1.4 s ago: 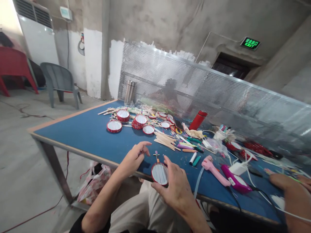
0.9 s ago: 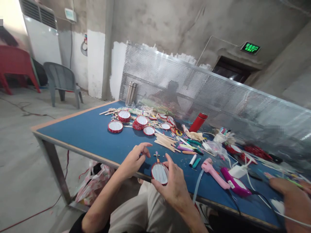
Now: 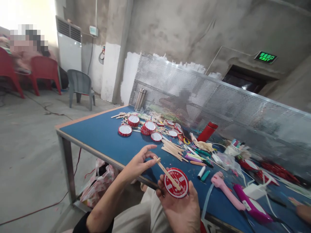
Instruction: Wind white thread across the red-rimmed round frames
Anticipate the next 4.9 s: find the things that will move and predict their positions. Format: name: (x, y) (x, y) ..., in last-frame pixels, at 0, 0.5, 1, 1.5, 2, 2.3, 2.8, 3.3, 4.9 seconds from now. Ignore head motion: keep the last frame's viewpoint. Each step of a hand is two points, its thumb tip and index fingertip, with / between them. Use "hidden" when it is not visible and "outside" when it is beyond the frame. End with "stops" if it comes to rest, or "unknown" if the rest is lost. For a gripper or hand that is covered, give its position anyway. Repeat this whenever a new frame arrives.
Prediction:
red-rimmed round frame with stick handle: (176, 183) (174, 182) (173, 181) (170, 185) (156, 187) (155, 188) (169, 181) (148, 140) (136, 138)
left hand: (157, 159)/(157, 147) (157, 159)/(155, 146) (157, 158)/(153, 144) (150, 150)/(151, 143) (155, 156)/(153, 144) (155, 157)/(152, 144) (150, 152)/(152, 150) (158, 175)/(161, 175) (153, 201)/(165, 194)
right hand: (189, 179)/(172, 174) (187, 179)/(170, 173) (186, 177)/(169, 173) (165, 193)/(184, 166) (154, 194)/(163, 172) (153, 193)/(161, 172) (162, 185)/(178, 165) (141, 143)/(152, 129) (147, 166)/(149, 160)

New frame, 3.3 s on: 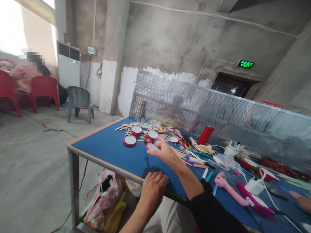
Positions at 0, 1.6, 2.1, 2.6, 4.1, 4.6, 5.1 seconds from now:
red-rimmed round frame with stick handle: (153, 148) (141, 147) stops
left hand: (165, 180)/(168, 180) (165, 204)/(175, 196) unknown
right hand: (148, 151)/(156, 137) (161, 167)/(160, 163) unknown

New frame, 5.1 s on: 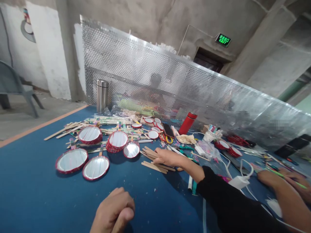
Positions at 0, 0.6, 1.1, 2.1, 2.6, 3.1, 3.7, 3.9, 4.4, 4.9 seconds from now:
bunch of wooden craft sticks: (156, 160) (154, 162) (157, 162) (158, 159) (159, 162) (161, 174) (145, 188) hidden hidden hidden
left hand: (131, 211)/(130, 222) (135, 210)/(132, 220) (136, 211)/(133, 219) (137, 207)/(134, 214) (141, 202)/(136, 204) (135, 195)/(138, 173) (134, 200)/(140, 200) (134, 201)/(141, 195) unknown
right hand: (154, 164)/(156, 157) (154, 169)/(155, 163) (158, 167)/(160, 164) (162, 167)/(163, 167) (162, 172)/(158, 170) (138, 194)/(137, 194) (160, 156)/(142, 141) (126, 211)/(114, 166) outside/(97, 199) outside/(130, 184)

